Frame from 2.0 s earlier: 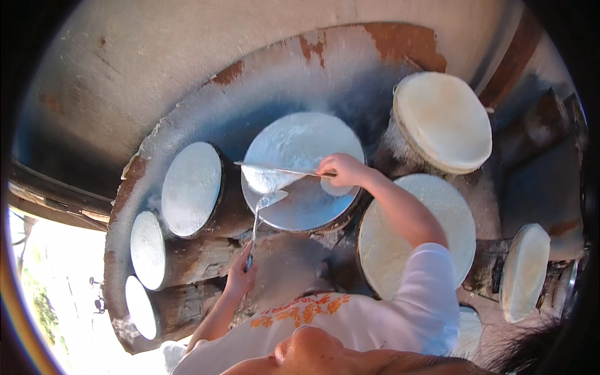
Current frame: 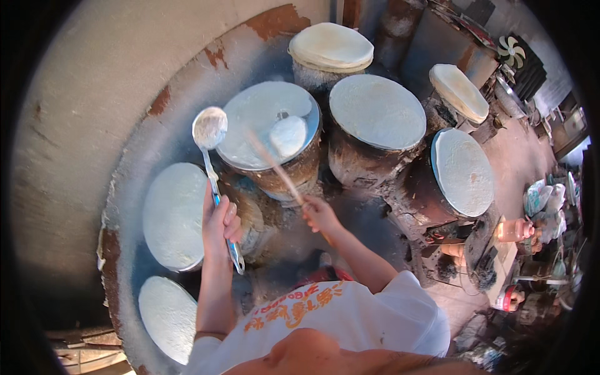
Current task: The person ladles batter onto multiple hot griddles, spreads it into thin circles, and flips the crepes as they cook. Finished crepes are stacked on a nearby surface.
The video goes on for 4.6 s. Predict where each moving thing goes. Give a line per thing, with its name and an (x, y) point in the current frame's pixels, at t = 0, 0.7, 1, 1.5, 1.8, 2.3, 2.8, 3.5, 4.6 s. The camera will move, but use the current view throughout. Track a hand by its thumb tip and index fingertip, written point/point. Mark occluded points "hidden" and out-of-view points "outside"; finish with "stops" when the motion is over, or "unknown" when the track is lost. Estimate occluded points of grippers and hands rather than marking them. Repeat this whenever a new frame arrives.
metal ladle: (212, 176) (278, 111) (276, 109) (268, 120) (288, 140) (259, 366) outside hidden hidden
long wooden spreader stick: (284, 178) (311, 121) (309, 128) (318, 130) (277, 133) (337, 147) (319, 172) hidden (466, 68)
large thin crepe: (377, 112) (377, 112) (377, 112) (377, 112) (377, 112) (377, 112) (377, 112) (377, 112) (411, 79)
left hand: (226, 196)/(215, 176) (289, 126)/(275, 113) (281, 116)/(273, 108) (266, 125)/(267, 134) (284, 137)/(283, 142) outside/(270, 373) outside (203, 270)/(199, 273) (377, 34)/(372, 36)
right hand: (306, 202)/(301, 194) (335, 133)/(331, 125) (331, 145)/(325, 137) (341, 154)/(337, 151) (318, 158)/(312, 149) (350, 157)/(343, 144) (354, 193)/(348, 178) (412, 106)/(417, 102) (455, 89)/(464, 96)

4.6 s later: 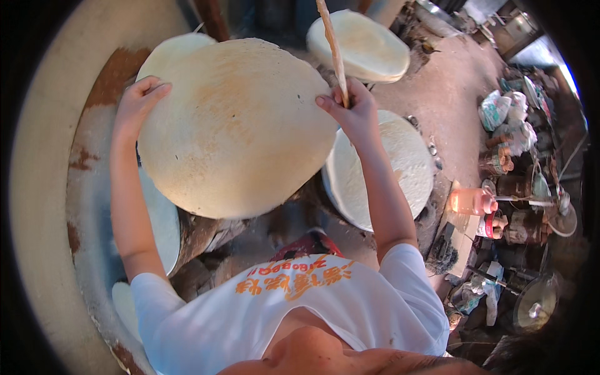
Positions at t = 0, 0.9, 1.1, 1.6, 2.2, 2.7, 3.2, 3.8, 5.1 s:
long wooden spreader stick: (333, 47) (414, 58) (424, 97) (438, 105) (479, 121) (467, 47) (406, 27) (343, 87) (233, 223)
large thin crepe: (238, 127) (360, 47) (360, 47) (360, 47) (360, 47) (360, 47) hidden hidden hidden
large thin crepe: (384, 171) (384, 171) (384, 171) (383, 171) (434, 179) (406, 12) (362, 43) stops
dark wiping rag: hidden hidden hidden hidden (456, 214) hidden hidden (437, 206) (407, 211)
left hand: (167, 88)/(163, 94) (323, 74)/(328, 66) (331, 139)/(323, 118) (327, 146)/(321, 147) (385, 187)/(380, 184) (359, 0)/outside (324, 54)/(328, 49) (373, 162)/(373, 148) (300, 226)/(297, 213)
right hand: (318, 100)/(339, 102) (413, 91)/(409, 91) (430, 139)/(429, 141) (434, 156)/(431, 156) (464, 135)/(474, 134) (448, 52)/(451, 52) (399, 74)/(394, 67) (434, 211)/(439, 205) (406, 224)/(405, 218)

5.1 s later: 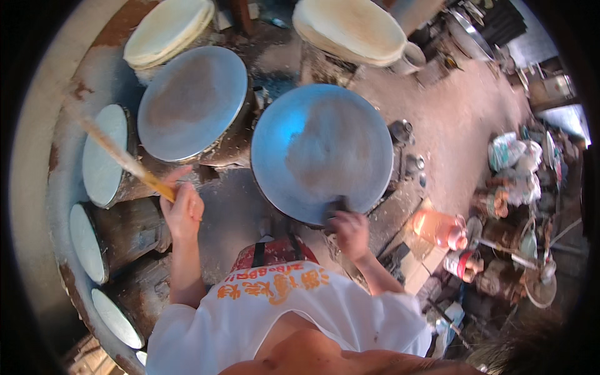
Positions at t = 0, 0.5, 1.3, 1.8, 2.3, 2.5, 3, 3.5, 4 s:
metal ladle: hidden hidden hidden hidden hidden hidden (195, 361) (237, 364) (232, 365)
long wooden spreader stick: (127, 159) (51, 165) (47, 204) (74, 179) (227, 119) (284, 164) (163, 305) (203, 374) (219, 368)
dark wiping rag: (336, 212) (217, 107) (168, 159) (207, 130) (376, 209) hidden hidden hidden hidden
left hand: (188, 182)/(188, 168) (118, 192)/(116, 180) (90, 198)/(89, 191) (124, 198)/(125, 185) (269, 214)/(268, 204) (279, 259)/(274, 255) (200, 357)/(195, 362) (240, 361)/(242, 366) (233, 364)/(230, 363)
right hand: (338, 228)/(336, 220) (238, 104)/(240, 97) (200, 165)/(193, 168) (226, 137)/(224, 132) (375, 210)/(380, 200) (320, 227)/(332, 209) (198, 303)/(190, 296) (201, 366)/(203, 363) (216, 363)/(215, 362)

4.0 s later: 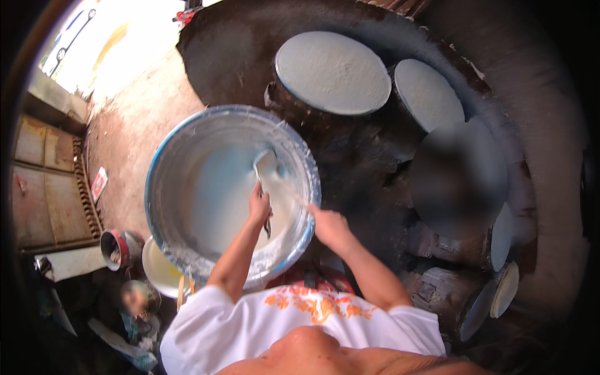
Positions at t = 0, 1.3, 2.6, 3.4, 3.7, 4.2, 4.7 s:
metal ladle: (261, 187) (269, 186) (475, 277) (471, 317) (477, 312) (481, 307) (489, 288)
long wooden spreader stick: (298, 198) (296, 219) (473, 300) (446, 326) (457, 329) (463, 331) (471, 317)
left hand: (264, 193)/(259, 182) (268, 187)/(265, 195) (464, 283)/(478, 270) (466, 318)/(470, 317) (472, 305)/(476, 310) (478, 300)/(480, 305) (484, 282)/(488, 287)
right hand: (322, 216)/(314, 203) (303, 236)/(298, 220) (433, 339)/(437, 322) (441, 322)/(442, 324) (445, 323)/(449, 326) (451, 322)/(455, 325) (459, 312)/(463, 314)

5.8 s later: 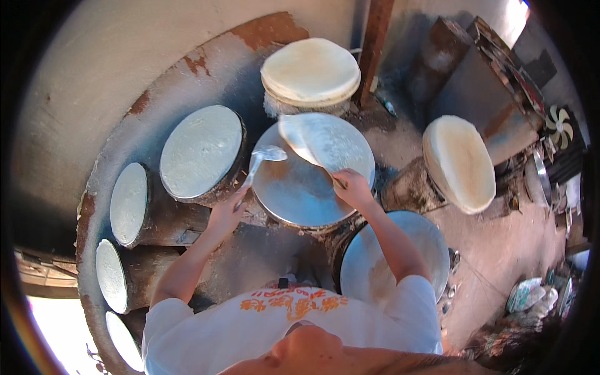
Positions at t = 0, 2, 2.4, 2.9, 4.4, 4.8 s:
metal ladle: (252, 173) (225, 180) (187, 186) (193, 193) (292, 182) (299, 181)
long wooden spreader stick: (312, 155) (327, 188) (280, 203) (303, 231) (376, 195) (361, 233)
left hand: (245, 204)/(245, 184) (221, 199)/(228, 177) (180, 196)/(195, 176) (190, 211)/(199, 185) (296, 172)/(282, 183) (303, 175)/(292, 185)
right hand: (340, 190)/(333, 176) (320, 248)/(323, 233) (265, 221)/(276, 216) (296, 254)/(303, 245) (376, 240)/(380, 230) (348, 265)/(351, 255)

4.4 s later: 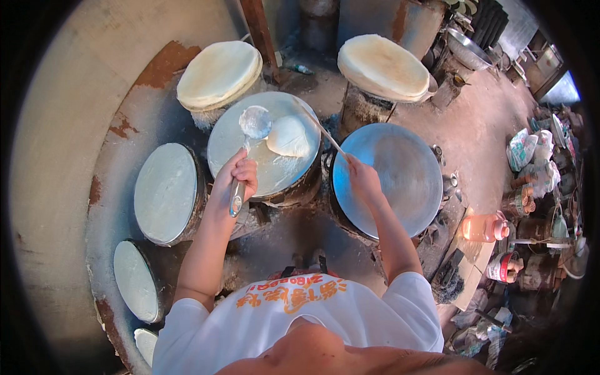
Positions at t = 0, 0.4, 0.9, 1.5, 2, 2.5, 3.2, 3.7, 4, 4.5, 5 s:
metal ladle: (245, 157) (251, 156) (248, 204) (393, 224) (417, 197) (395, 161) (350, 159) (343, 210) (355, 215) (365, 233) (367, 247)
long wooden spreader stick: (323, 131) (333, 170) (310, 140) (441, 215) (425, 206) (435, 192) (429, 178) (400, 181) (394, 179) (393, 191) (386, 181)
left hand: (243, 149)/(238, 163) (251, 149)/(247, 162) (240, 203)/(242, 224) (385, 218)/(379, 245) (426, 191)/(424, 181) (401, 168)/(399, 152) (351, 178)/(352, 157) (348, 223)/(340, 203) (360, 231)/(354, 210) (367, 263)/(363, 241) (371, 275)/(363, 255)
right hand: (349, 166)/(347, 157) (341, 203)/(339, 194) (322, 176)/(319, 171) (436, 246)/(438, 231) (412, 234)/(421, 218) (420, 236)/(424, 223) (425, 224)/(425, 210) (423, 208)/(420, 197) (423, 202)/(416, 192) (430, 204)/(422, 197) (425, 190)/(418, 183)

